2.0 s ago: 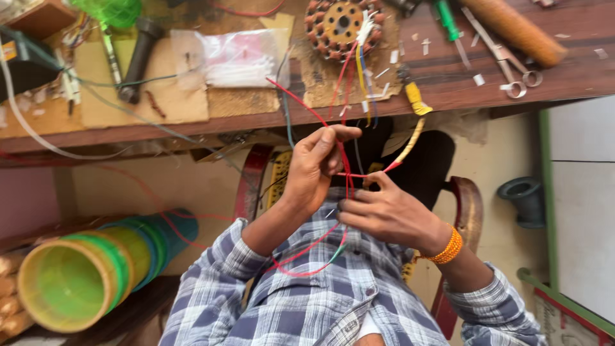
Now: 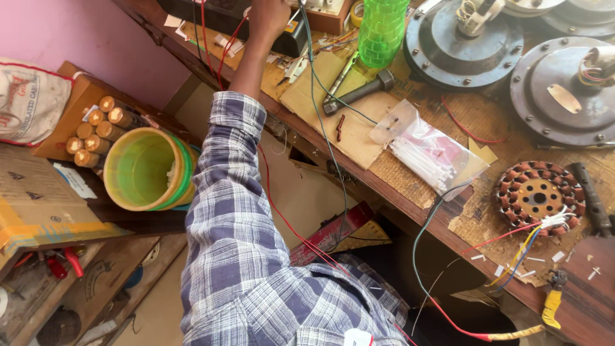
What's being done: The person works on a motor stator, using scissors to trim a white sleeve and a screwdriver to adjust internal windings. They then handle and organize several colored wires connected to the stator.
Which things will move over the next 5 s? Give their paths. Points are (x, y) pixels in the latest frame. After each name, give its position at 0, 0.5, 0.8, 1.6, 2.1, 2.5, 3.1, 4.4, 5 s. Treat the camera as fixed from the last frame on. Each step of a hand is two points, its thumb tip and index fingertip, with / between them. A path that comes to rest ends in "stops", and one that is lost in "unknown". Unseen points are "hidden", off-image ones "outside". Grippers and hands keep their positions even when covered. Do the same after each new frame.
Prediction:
plain red test lead wire: hidden hidden hidden outside outside (364, 267) (351, 269) (337, 273) (336, 269)

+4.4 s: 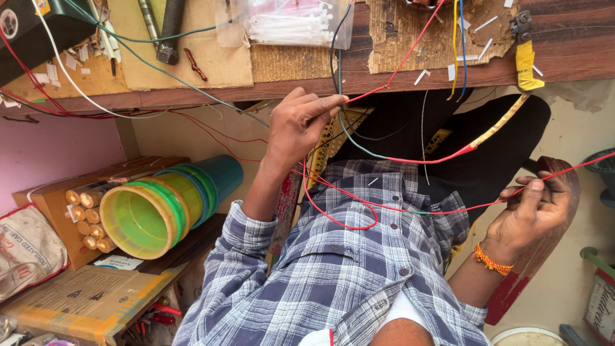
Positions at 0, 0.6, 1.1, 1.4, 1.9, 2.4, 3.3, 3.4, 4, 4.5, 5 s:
red test lead wire with green splice: (421, 212) (408, 229) (405, 231) (406, 232) (404, 235) (406, 235) (407, 230) (406, 230) (407, 231) (435, 222) (468, 154)
right hand: (537, 179)/(543, 174) (503, 183)/(521, 175) (467, 166)/(476, 162) (465, 163)/(474, 159) (448, 176)/(456, 168) (477, 175)/(490, 163) (477, 171)/(490, 158) (477, 171)/(488, 158) (482, 167)/(492, 154) (583, 167)/(594, 159) (579, 23)/outside

